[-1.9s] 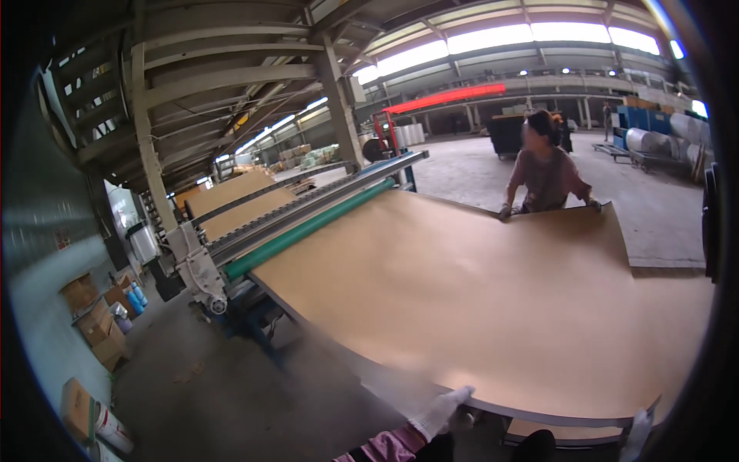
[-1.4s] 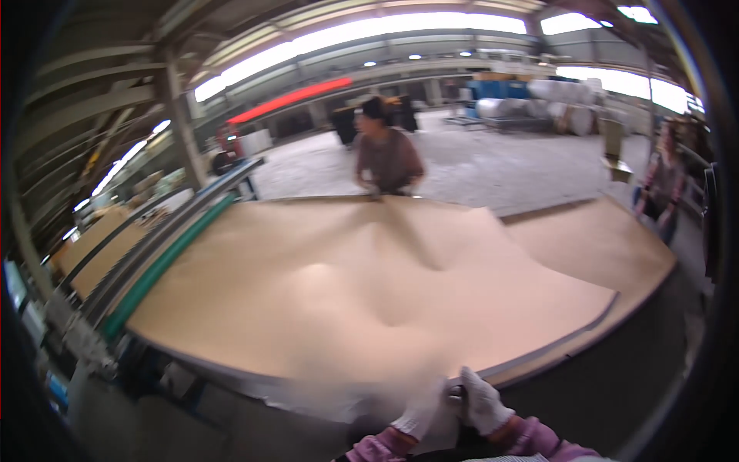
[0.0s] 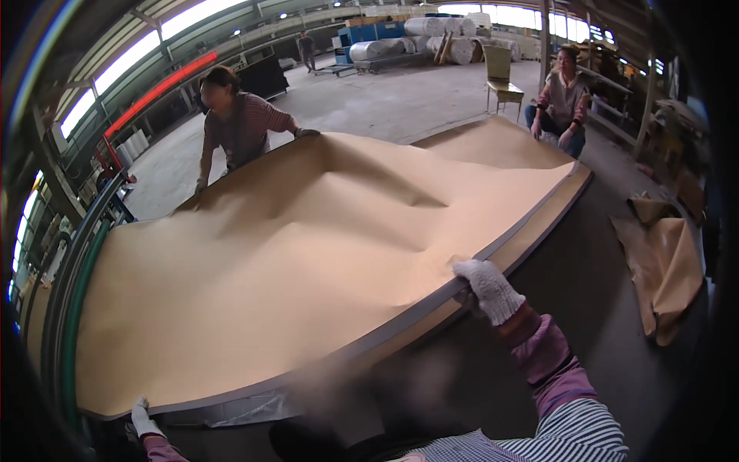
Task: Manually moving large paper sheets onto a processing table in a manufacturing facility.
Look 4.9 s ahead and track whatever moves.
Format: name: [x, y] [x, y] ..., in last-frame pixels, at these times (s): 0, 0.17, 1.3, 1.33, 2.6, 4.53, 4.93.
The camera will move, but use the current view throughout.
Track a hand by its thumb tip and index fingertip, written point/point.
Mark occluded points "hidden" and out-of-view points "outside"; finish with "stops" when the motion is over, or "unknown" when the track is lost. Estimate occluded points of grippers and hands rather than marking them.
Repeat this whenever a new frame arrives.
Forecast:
large brown paper sheet: [294, 260] [312, 248] [382, 238] [390, 238] [368, 253] [437, 309] [437, 309]
large brown paper sheet: hidden hidden [100, 310] [100, 310] [100, 310] [187, 304] [196, 303]
left hand: [140, 396]/[143, 395] [151, 393]/[154, 392] [316, 359]/[333, 352] [311, 368]/[323, 364] [181, 426]/[189, 444] [215, 390]/[224, 387] [226, 403]/[232, 394]
right hand: [456, 261]/[458, 280] [467, 253]/[470, 270] [448, 274]/[441, 279] [459, 271]/[451, 276] [429, 320]/[433, 328] [288, 399]/[279, 391] [330, 378]/[330, 388]

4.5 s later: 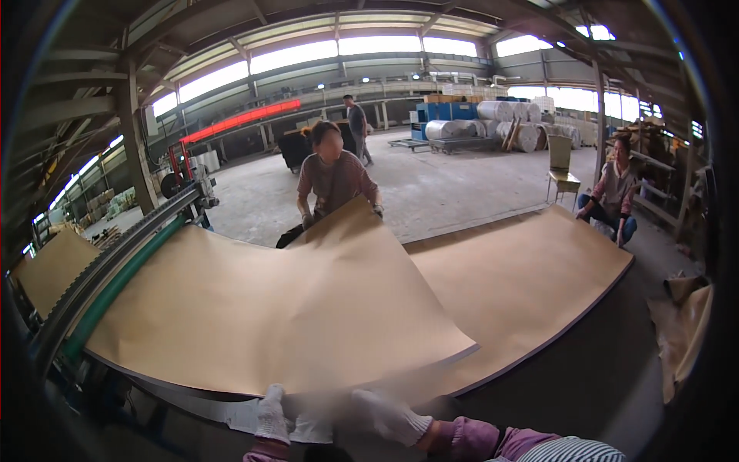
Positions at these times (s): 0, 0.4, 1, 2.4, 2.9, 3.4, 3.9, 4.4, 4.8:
large brown paper sheet: [283, 306] [292, 308] [309, 307] [335, 274] [369, 267] [454, 278] [457, 300] [457, 307] [443, 305]
left hand: [277, 386]/[285, 387] [283, 401]/[291, 395] [299, 390]/[311, 395] [178, 358]/[177, 357] [173, 366]/[176, 368] [399, 375]/[406, 378] [362, 420]/[361, 418] [395, 402]/[379, 402] [327, 417]/[327, 421]
right hand: [363, 398]/[351, 393] [395, 393]/[391, 403] [467, 364]/[453, 372] [536, 229]/[539, 227] [543, 200]/[553, 222] [543, 315]/[532, 317] [523, 347]/[514, 353] [471, 388]/[466, 395] [446, 397]/[456, 400]

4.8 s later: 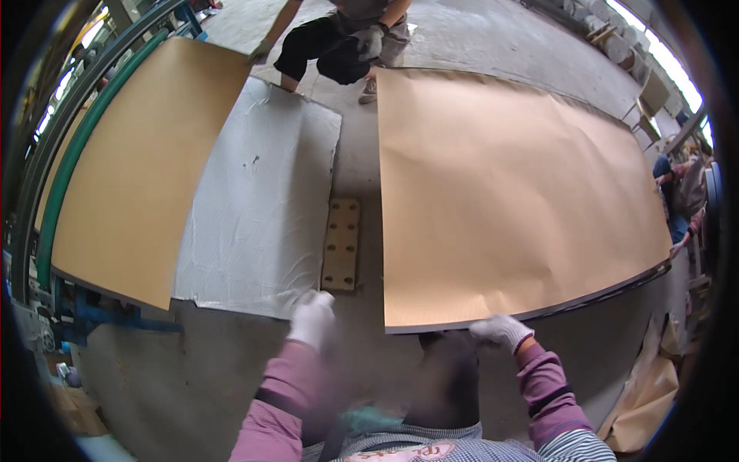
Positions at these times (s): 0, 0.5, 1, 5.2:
large brown paper sheet: [520, 196] [488, 199] stops
large brown paper sheet: [144, 167] [144, 167] [190, 181] [475, 178]
left hand: [318, 304]/[319, 303] [204, 311]/[208, 322] [214, 295]/[221, 301] [178, 283]/[188, 276]
right hand: [472, 331]/[480, 338] [163, 399]/[173, 370] outside/[164, 438] [685, 275]/[680, 281]

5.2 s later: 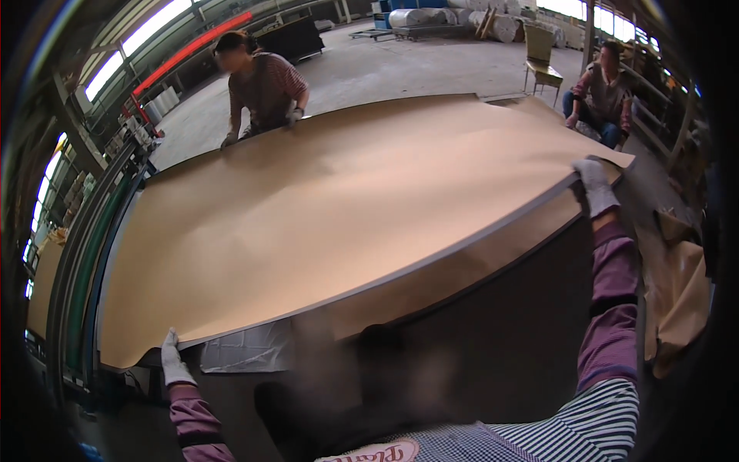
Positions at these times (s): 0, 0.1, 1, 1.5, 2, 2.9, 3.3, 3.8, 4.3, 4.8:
large brown paper sheet: [335, 214] [376, 206] [437, 212] [422, 207] [386, 210] stops
large brown paper sheet: hidden hidden [138, 255] [138, 255] [151, 293] [134, 279] [142, 276] [171, 273] [249, 251] [219, 251]
left hand: [183, 329]/[189, 327] [221, 334]/[228, 329] [342, 328]/[344, 331] [270, 333]/[272, 340] [205, 371]/[211, 388] [214, 318]/[228, 324] [278, 303]/[293, 316] [260, 329]/[279, 331] [231, 342]/[239, 344] [309, 327]/[324, 329]
right hand: [585, 165]/[585, 174] [624, 173]/[618, 177] [441, 306]/[440, 308] [468, 297]/[464, 301] [447, 298]/[447, 305] [373, 349]/[370, 341] [308, 362]/[300, 362] [390, 281]/[392, 296] [471, 270]/[475, 246] [330, 322]/[318, 333]

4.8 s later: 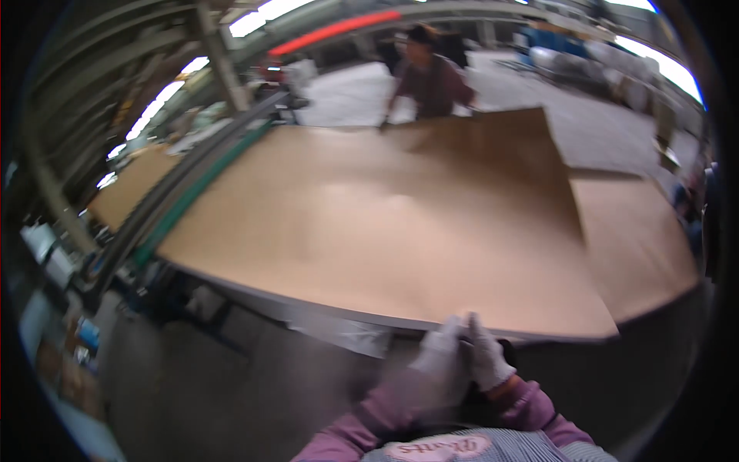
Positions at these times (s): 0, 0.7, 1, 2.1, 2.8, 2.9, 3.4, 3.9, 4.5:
large brown paper sheet: [393, 219] [334, 198] [416, 195] [495, 216] [564, 234] [564, 239] [522, 238] [459, 241] [459, 241]
large brown paper sheet: hidden hidden hidden hidden [273, 171] [273, 171] [273, 171] [273, 171] [228, 226]
left hand: [446, 321]/[455, 327] [260, 260]/[259, 267] [251, 265]/[249, 262] [279, 287]/[286, 288] [431, 317]/[436, 324] [425, 330]/[424, 334] [325, 336]/[326, 339] [267, 334]/[256, 351] [317, 310]/[323, 314]

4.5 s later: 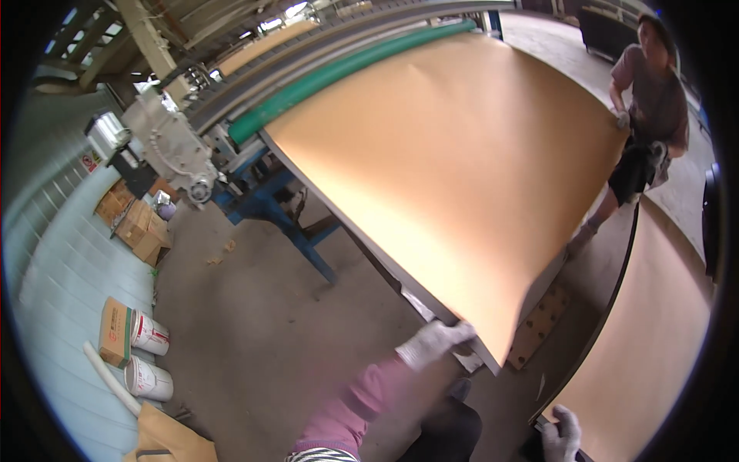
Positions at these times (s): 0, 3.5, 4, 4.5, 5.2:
large brown paper sheet: [462, 173] [684, 345] hidden hidden hidden
left hand: [475, 326]/[477, 330] [485, 314]/[478, 302] [491, 332]/[487, 325] [618, 456]/[615, 459] [546, 405]/[546, 400]

